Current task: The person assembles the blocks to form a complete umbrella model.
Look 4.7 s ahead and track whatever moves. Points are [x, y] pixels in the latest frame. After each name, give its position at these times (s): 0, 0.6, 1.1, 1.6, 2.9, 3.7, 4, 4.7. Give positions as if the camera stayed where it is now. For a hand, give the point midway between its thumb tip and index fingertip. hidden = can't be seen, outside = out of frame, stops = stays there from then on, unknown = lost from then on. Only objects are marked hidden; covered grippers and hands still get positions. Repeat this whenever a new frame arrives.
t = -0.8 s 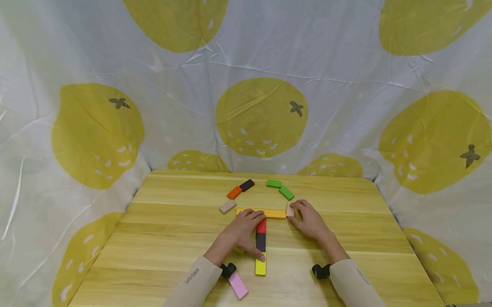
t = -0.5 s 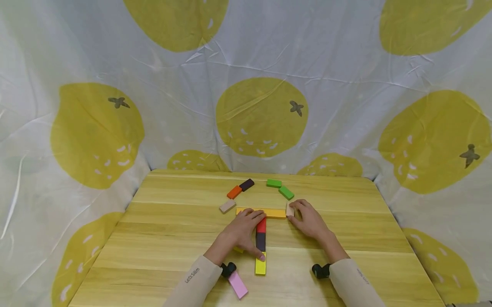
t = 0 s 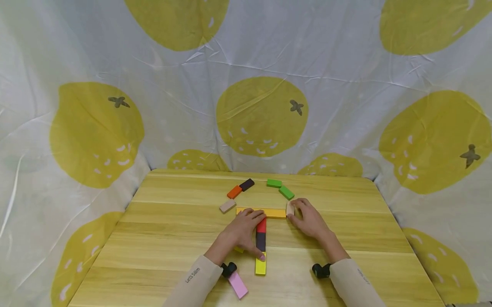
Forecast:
right hand: [285, 209] [286, 200] [280, 194] [280, 195] [282, 197] [281, 196] [280, 197] [279, 193]

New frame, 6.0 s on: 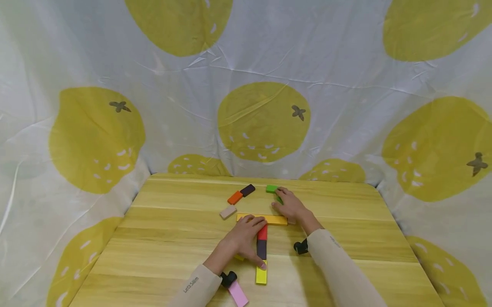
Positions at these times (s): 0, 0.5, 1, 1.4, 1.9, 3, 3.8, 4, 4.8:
right hand: [270, 196] [267, 199] [270, 196] [269, 194] [269, 195] [269, 202] [270, 202] [271, 202] [277, 209]

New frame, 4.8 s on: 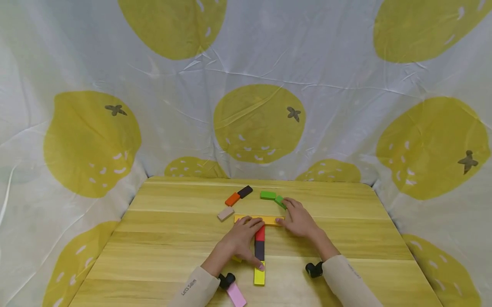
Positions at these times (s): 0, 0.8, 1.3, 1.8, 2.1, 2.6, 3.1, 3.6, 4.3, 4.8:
left hand: [260, 244] [260, 245] [260, 245] [260, 242] [247, 225] [219, 208] [221, 213] [221, 212] [221, 218] [223, 216]

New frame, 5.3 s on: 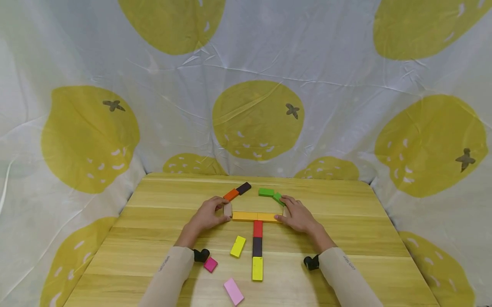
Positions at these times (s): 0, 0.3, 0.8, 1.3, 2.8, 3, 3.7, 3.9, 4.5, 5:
left hand: [225, 211] [225, 212] [225, 211] [226, 212] [225, 196] [225, 197] [229, 197] [230, 198] [232, 194] [232, 194]

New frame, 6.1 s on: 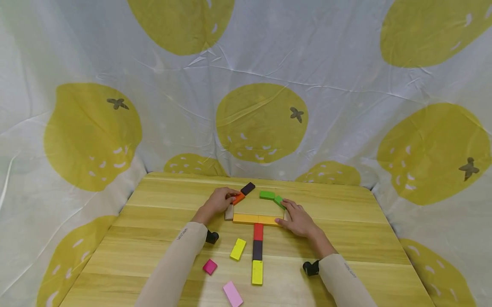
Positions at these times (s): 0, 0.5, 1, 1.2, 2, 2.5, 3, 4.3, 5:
left hand: [233, 196] [234, 192] [239, 187] [241, 188] [246, 190] [248, 194] [248, 195] [239, 195] [239, 197]

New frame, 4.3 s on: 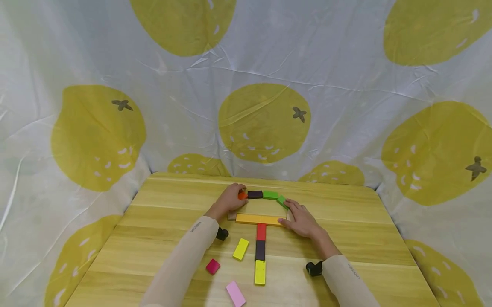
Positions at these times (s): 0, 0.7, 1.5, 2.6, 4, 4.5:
left hand: [242, 195] [242, 197] [244, 196] [224, 204] [221, 217] [227, 235]
right hand: [277, 211] [277, 211] [277, 211] [277, 211] [269, 233] [258, 249]

